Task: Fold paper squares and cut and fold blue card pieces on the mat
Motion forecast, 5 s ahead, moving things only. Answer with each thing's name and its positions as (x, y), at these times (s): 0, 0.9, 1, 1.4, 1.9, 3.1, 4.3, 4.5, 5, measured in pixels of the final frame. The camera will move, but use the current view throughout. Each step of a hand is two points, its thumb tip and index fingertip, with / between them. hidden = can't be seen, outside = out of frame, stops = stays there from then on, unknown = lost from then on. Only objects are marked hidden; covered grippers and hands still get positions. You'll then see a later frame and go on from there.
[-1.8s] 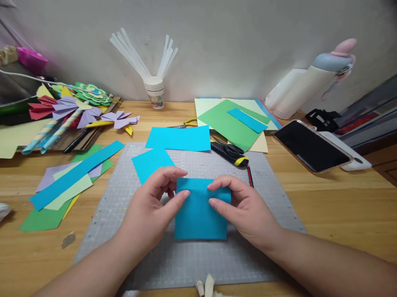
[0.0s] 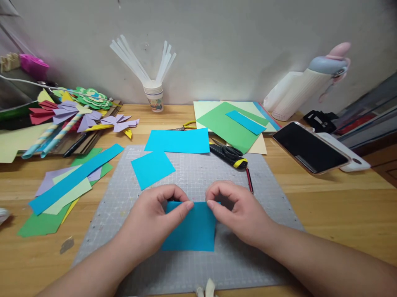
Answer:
blue card piece with a creased edge: (191, 228) (198, 247) (199, 245) (218, 230) (199, 234) (186, 252) (182, 254) (183, 254) (184, 225)
left hand: (193, 200)/(187, 210) (195, 215)/(195, 224) (193, 214)/(192, 224) (181, 196)/(176, 205) (190, 193)/(184, 173) (200, 211)/(195, 223) (200, 211)/(196, 221) (200, 211)/(196, 221) (188, 195)/(186, 191)
right hand: (210, 202)/(212, 208) (200, 216)/(204, 221) (201, 214)/(206, 219) (223, 189)/(230, 195) (227, 177)/(216, 197) (193, 214)/(201, 222) (196, 212)/(202, 223) (197, 212)/(202, 223) (197, 196)/(205, 208)

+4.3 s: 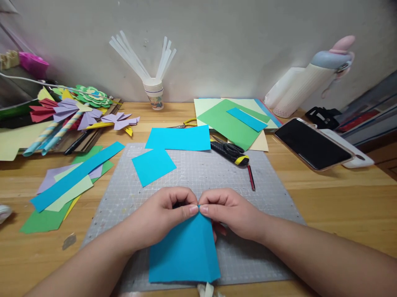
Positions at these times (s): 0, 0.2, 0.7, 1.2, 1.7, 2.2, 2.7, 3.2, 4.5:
blue card piece with a creased edge: (184, 249) (185, 249) (186, 221) (192, 206) (192, 205) (194, 200) (192, 197) (191, 197) (185, 181)
left hand: (202, 206)/(197, 216) (201, 207)/(197, 217) (189, 191)/(187, 188) (188, 199)/(197, 187) (185, 201)/(197, 184) (188, 197)/(194, 186) (182, 200)/(194, 183) (184, 199)/(193, 183) (189, 200)/(196, 184)
right hand: (197, 207)/(203, 219) (198, 207)/(204, 219) (199, 192)/(206, 204) (204, 181)/(208, 190) (205, 182)/(209, 190) (201, 183)/(209, 194) (202, 180)/(204, 189) (199, 183)/(205, 193) (203, 181)/(206, 190)

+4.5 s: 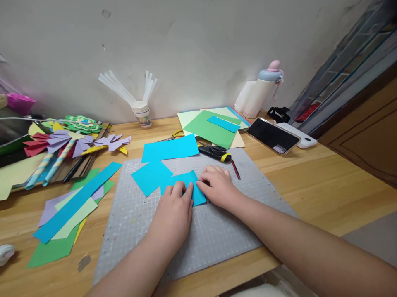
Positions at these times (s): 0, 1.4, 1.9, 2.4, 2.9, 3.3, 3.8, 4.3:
blue card piece with a creased edge: (184, 184) (179, 187) (179, 186) (179, 187) (183, 187) (179, 195) (177, 196) (176, 185)
blue paper square: (151, 177) (151, 177) (151, 177) (151, 177) (151, 177) (151, 177) (154, 177) (172, 190)
narrow blue paper strip: hidden (199, 185) (198, 187) (201, 187) (196, 205) (116, 185) hidden hidden
left hand: (190, 199)/(193, 185) (188, 203)/(196, 195) (192, 207)/(197, 204) (191, 211)/(197, 210) (189, 200)/(192, 189) (98, 193)/(97, 194) (152, 177)/(140, 167) (165, 178)/(168, 179)
right hand: (198, 181)/(203, 188) (202, 187)/(205, 195) (204, 191)/(206, 199) (207, 197)/(210, 204) (215, 218)/(217, 226) (188, 186)/(188, 175) (182, 196)/(181, 183) (190, 181)/(187, 180)

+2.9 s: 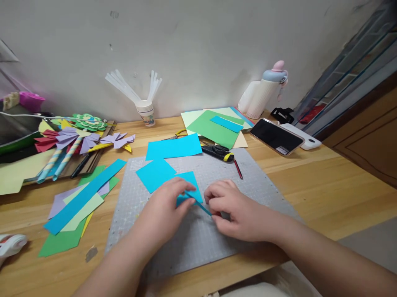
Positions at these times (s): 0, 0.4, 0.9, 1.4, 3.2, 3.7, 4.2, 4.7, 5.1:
blue card piece with a creased edge: (187, 185) (182, 192) (181, 193) (180, 182) (143, 165) (144, 168) stops
blue paper square: (155, 175) (155, 175) (158, 175) (176, 187) (142, 165) (144, 168) stops
long blue card rectangle: (174, 148) (174, 148) (174, 148) (174, 148) (194, 142) (187, 172) (214, 210) (203, 190) (203, 188)
narrow blue paper strip: (198, 203) (121, 182) hidden hidden (80, 192) stops
left hand: (192, 198)/(196, 187) (106, 187)/(104, 189) (156, 175)/(144, 165) (170, 175)/(172, 176) (143, 166)/(126, 156) (164, 197)/(160, 187) (201, 244)/(207, 243) (198, 189)/(192, 194) (197, 185)/(194, 185)
right hand: (218, 215)/(220, 223) (191, 183)/(191, 173) (185, 194)/(185, 181) (193, 179)/(191, 178) (225, 134)/(223, 124) (230, 159)/(231, 139) (236, 234)/(211, 225) (214, 208)/(199, 204) (210, 213)/(195, 211)

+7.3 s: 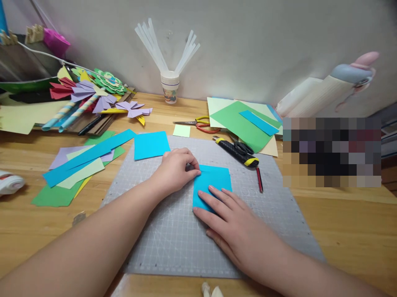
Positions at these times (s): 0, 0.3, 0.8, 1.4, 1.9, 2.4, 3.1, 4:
left hand: (199, 171)/(198, 171) (193, 166)/(197, 167) (195, 165)/(197, 166) (200, 175)/(197, 165) stops
right hand: (207, 226)/(194, 213) (207, 225)/(194, 212) (208, 226)/(193, 213) (207, 227)/(195, 214) (208, 226)/(195, 214) (205, 232)/(197, 218) (201, 248)/(199, 245) (219, 247)/(208, 226)

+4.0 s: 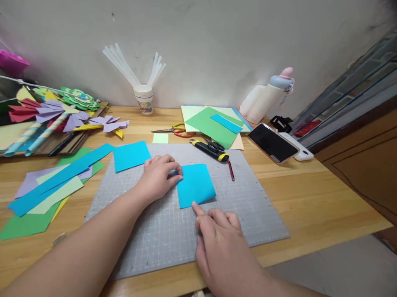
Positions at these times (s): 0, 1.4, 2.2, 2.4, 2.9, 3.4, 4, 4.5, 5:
long blue card rectangle: (195, 185) (195, 185) (195, 187) (193, 197) (197, 219) (189, 193) (194, 226) (206, 203) (199, 195)
left hand: (182, 176)/(181, 176) (193, 208)/(194, 191) (181, 166)/(180, 171) (187, 178)/(182, 182) (191, 193)/(193, 198) (181, 175)/(177, 183) (186, 192)/(186, 198) (175, 188)/(176, 192) (188, 177)/(185, 186)
right hand: (203, 234)/(192, 219) (199, 178)/(191, 163) (196, 174)/(191, 173) (199, 173)/(197, 170) (201, 190)/(200, 193) (216, 167)/(216, 170) (191, 194)/(195, 196) (202, 175)/(208, 179) (204, 163)/(208, 169)

